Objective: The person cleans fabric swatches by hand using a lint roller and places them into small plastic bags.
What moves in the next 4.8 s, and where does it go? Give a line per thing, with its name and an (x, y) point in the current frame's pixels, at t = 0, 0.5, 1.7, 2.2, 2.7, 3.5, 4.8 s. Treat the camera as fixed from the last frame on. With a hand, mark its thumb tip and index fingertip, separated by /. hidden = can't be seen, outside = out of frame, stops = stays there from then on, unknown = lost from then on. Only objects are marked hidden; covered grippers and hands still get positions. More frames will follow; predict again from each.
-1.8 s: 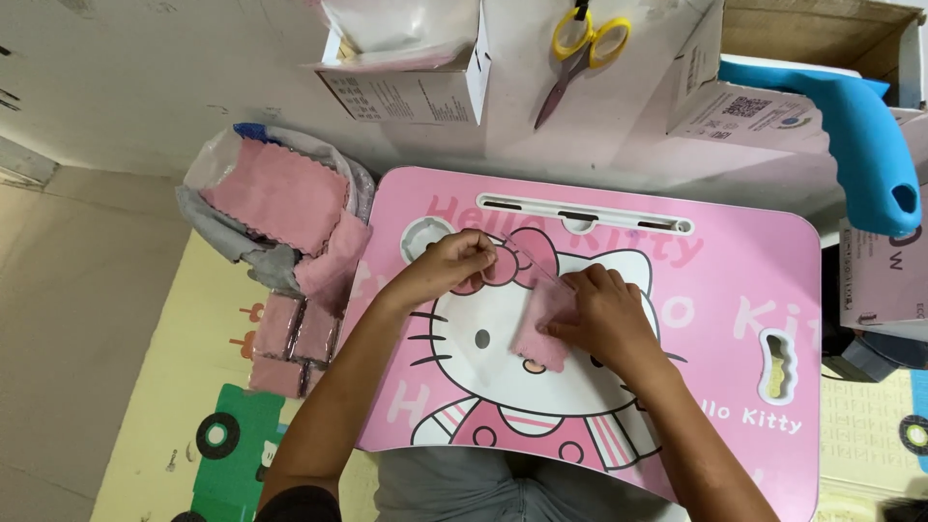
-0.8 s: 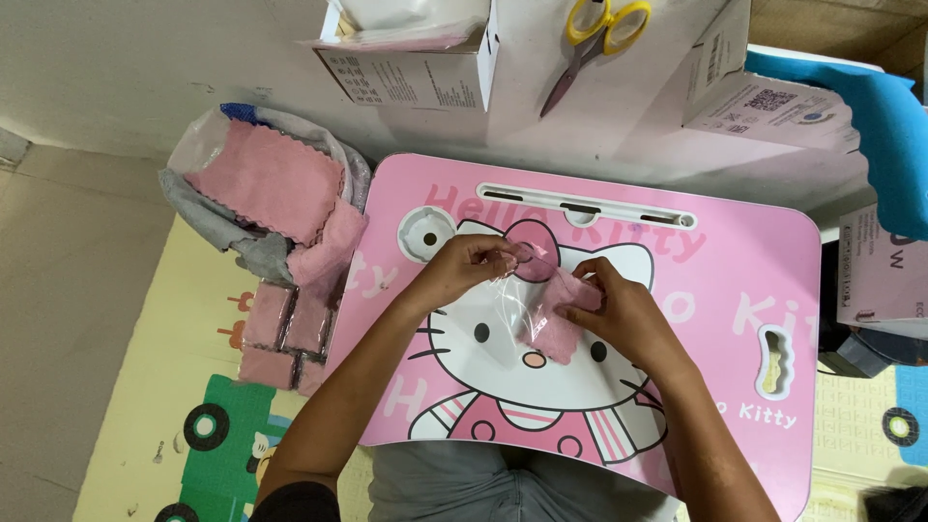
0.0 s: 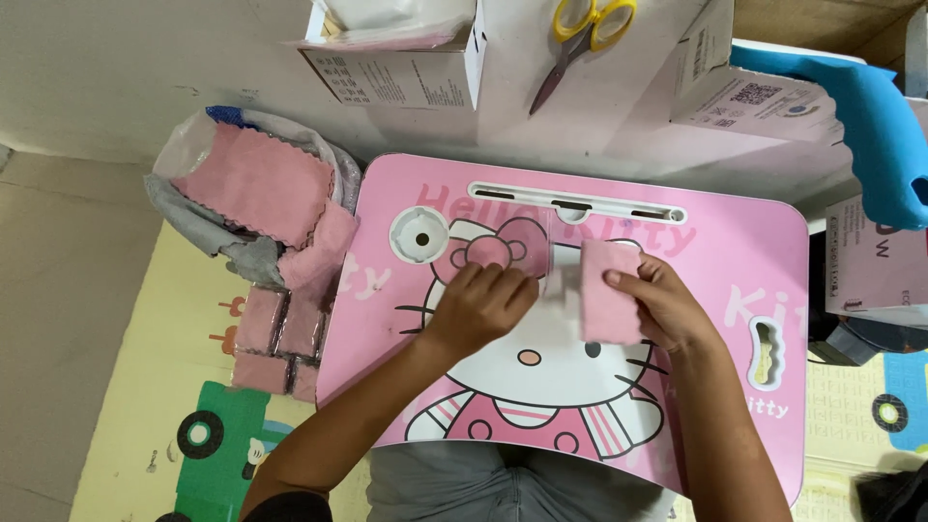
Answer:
folded pink fabric swatch: (609, 293) (590, 299) (585, 292) (601, 267) (575, 285) (563, 303) (544, 297)
small clear plastic bag: (554, 283) (540, 270) (547, 294) (551, 302) (562, 298) (556, 305) (536, 305)
left hand: (529, 273)/(525, 281) (540, 289)/(538, 301) (543, 280)/(548, 269) (550, 286)/(551, 272) (549, 271)/(547, 264) (544, 280)/(546, 261) (540, 282)/(544, 245)
right hand: (614, 278)/(610, 270) (590, 283)/(584, 279) (587, 285)/(588, 273) (602, 263)/(611, 255) (577, 270)/(582, 260) (561, 289)/(564, 278) (555, 281)/(554, 271)

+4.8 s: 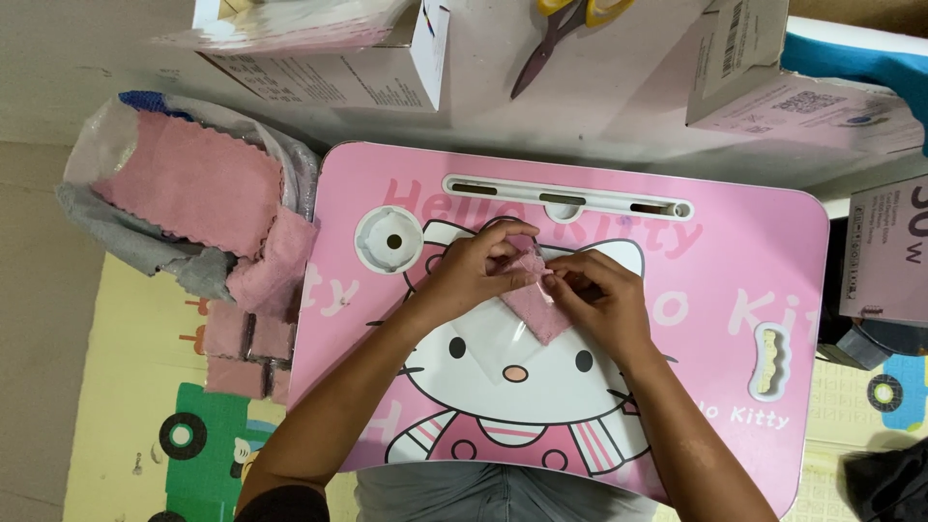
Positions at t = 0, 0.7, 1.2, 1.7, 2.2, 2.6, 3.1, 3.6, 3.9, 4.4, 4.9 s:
folded pink fabric swatch: (534, 297) (527, 300) (535, 270) (535, 275) (533, 282) (543, 277) (546, 275) (548, 276) (544, 274) (550, 278) (552, 269)
small clear plastic bag: (525, 306) (527, 305) (539, 264) (538, 271) (537, 276) (548, 266) stops
left hand: (529, 280)/(535, 234) (535, 278)/(539, 229) (517, 244)/(517, 207) (533, 255)/(520, 200) (530, 252)/(515, 211) (535, 264)/(521, 199) (532, 251)/(528, 207) (532, 254)/(525, 203) (530, 249)/(524, 200) (534, 256)/(536, 213) (514, 235)/(534, 227)
right hand: (547, 279)/(546, 268) (544, 293)/(544, 275) (580, 262)/(657, 218) (579, 263)/(605, 234) (579, 261)/(634, 217) (587, 255)/(619, 223) (586, 259)/(614, 219) (597, 252)/(628, 215) (592, 256)/(585, 236) (591, 250)/(592, 240) (609, 243)/(590, 230)

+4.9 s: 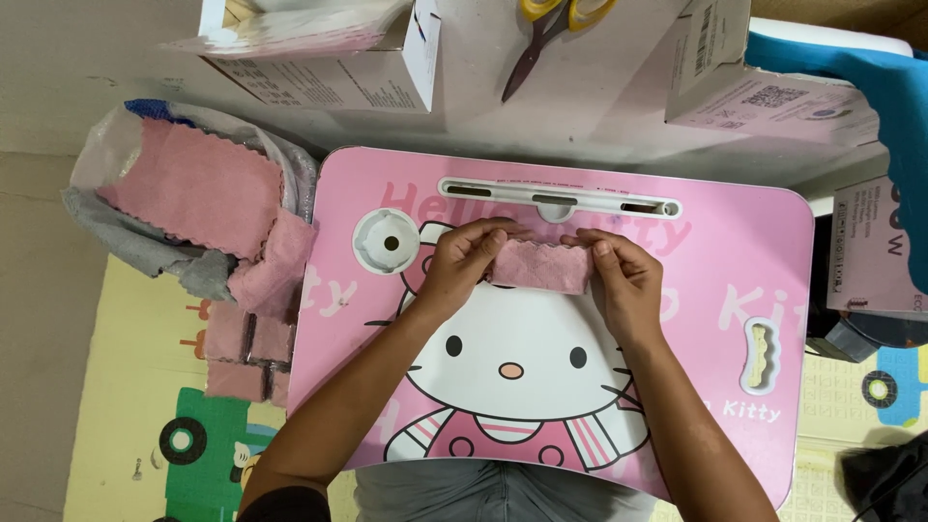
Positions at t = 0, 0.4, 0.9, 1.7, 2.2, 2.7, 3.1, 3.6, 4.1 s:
folded pink fabric swatch: (541, 267) (540, 265) (539, 265) (540, 266) (540, 263) (536, 246) (551, 246) (553, 233) (552, 242)
small clear plastic bag: (542, 261) (542, 261) (542, 261) (544, 265) (544, 264) (536, 247) (551, 246) (553, 233) (552, 242)
left hand: (503, 233)/(523, 226) (498, 232)/(516, 223) (497, 235)/(509, 224) (497, 235)/(511, 234) (498, 241)/(504, 242) (502, 247)/(491, 193) (535, 273)/(539, 248) (521, 256)/(522, 229) (524, 265)/(523, 227)
right hand: (594, 240)/(576, 229) (591, 242)/(577, 228) (595, 242)/(585, 230) (594, 244)/(592, 243) (598, 252)/(587, 260) (558, 258)/(570, 239) (563, 272)/(579, 268) (565, 269)/(573, 251) (600, 241)/(610, 212)

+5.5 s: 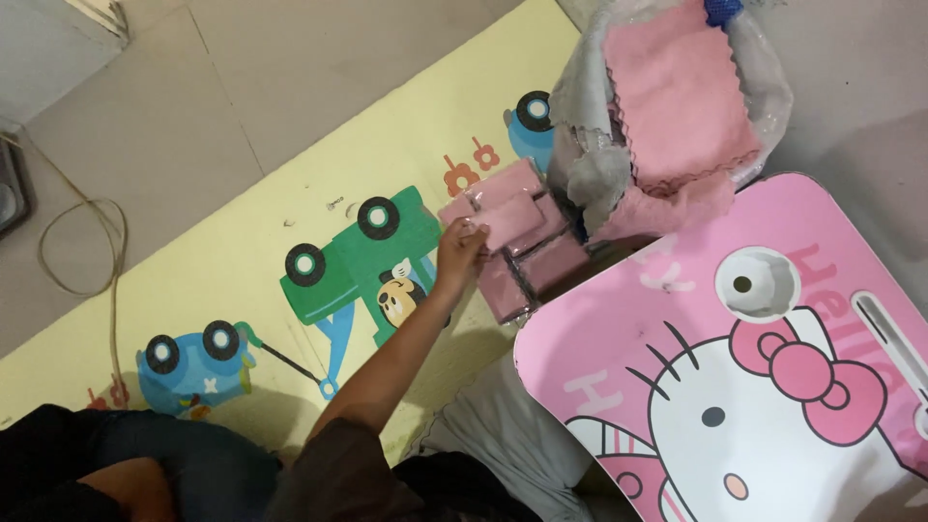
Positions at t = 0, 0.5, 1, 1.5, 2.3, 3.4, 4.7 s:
folded pink fabric swatch: (508, 222) (530, 230) (539, 234) (541, 238) (545, 245) stops
small clear plastic bag: (508, 222) (530, 230) (539, 234) (541, 238) (545, 245) stops
grey and pink fabric swatch: (679, 94) (679, 94) (679, 94) (675, 91) (663, 83) (703, 95) outside
left hand: (484, 225)/(477, 222) (512, 242)/(498, 228) (525, 236)/(513, 219) (662, 185)/(667, 167) (643, 186)/(647, 177) (667, 65)/(685, 43) (834, 487)/(925, 483)

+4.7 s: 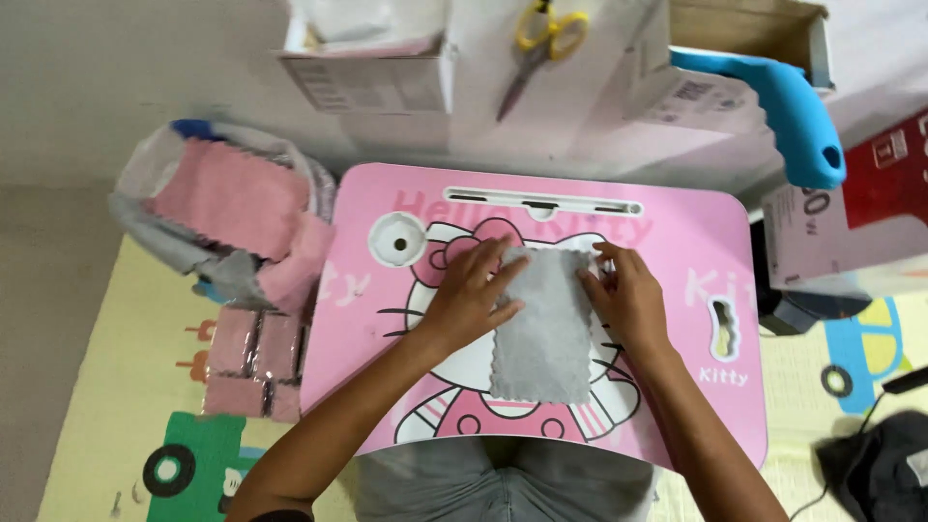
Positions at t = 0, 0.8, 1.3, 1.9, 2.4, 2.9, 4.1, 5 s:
grey and pink fabric swatch: (544, 325) (542, 330) (540, 330) (537, 319) (524, 336) (528, 324) stops
blue lint roller: (783, 96) (744, 106) (747, 214) (577, 400) (544, 269) (584, 427) (589, 426) (571, 412)
left hand: (519, 300)/(525, 258) (521, 317)/(519, 273) (516, 317)/(514, 273) (503, 308)/(503, 264) (490, 292)/(488, 260) stops
right hand: (583, 274)/(597, 248) (808, 121)/(773, 69) (774, 308)/(785, 252) (592, 452)/(584, 422) (563, 301)/(551, 275) (609, 475)/(589, 445) (625, 467)/(605, 447) (598, 460)/(582, 433)

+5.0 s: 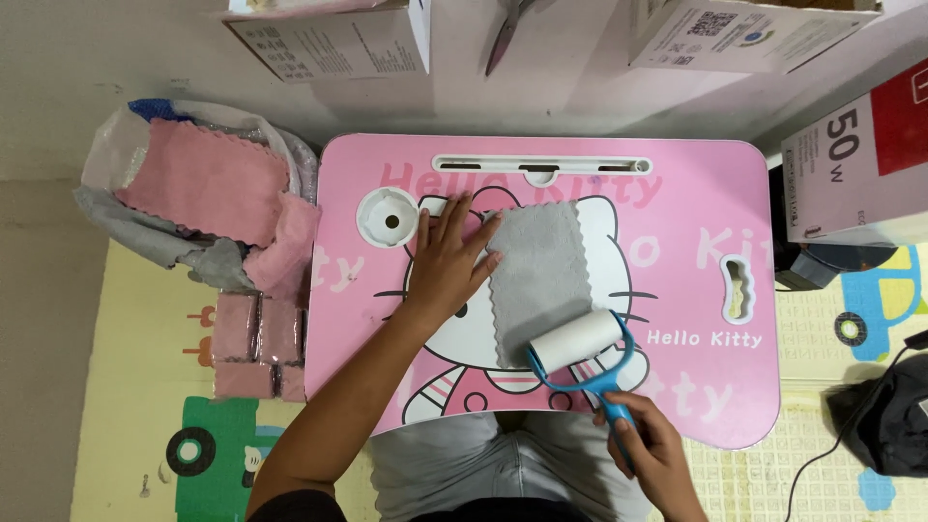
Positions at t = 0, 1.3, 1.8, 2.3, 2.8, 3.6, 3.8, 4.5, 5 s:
grey and pink fabric swatch: (539, 281) (538, 270) (531, 290) (537, 283) (533, 295) (531, 279) (535, 287) (527, 280) (523, 297)
blue lint roller: (592, 371) (575, 325) (573, 261) (594, 352) (535, 236) (545, 340) (521, 319) (557, 349) (517, 254)
left hand: (498, 250)/(499, 217) (502, 259)/(494, 213) (504, 258)/(498, 215) (500, 255)/(498, 215) (478, 234)/(478, 198) (495, 255)/(490, 217) (481, 243)/(484, 214) (490, 254)/(486, 217) (465, 230)/(472, 199)
right hand: (621, 418)/(604, 391) (573, 379)/(575, 340) (584, 311)/(579, 278) (621, 401)/(607, 368) (555, 272)/(542, 246) (593, 383)/(566, 357) (560, 365)/(538, 340) (579, 392)/(566, 364) (538, 293)/(524, 268)

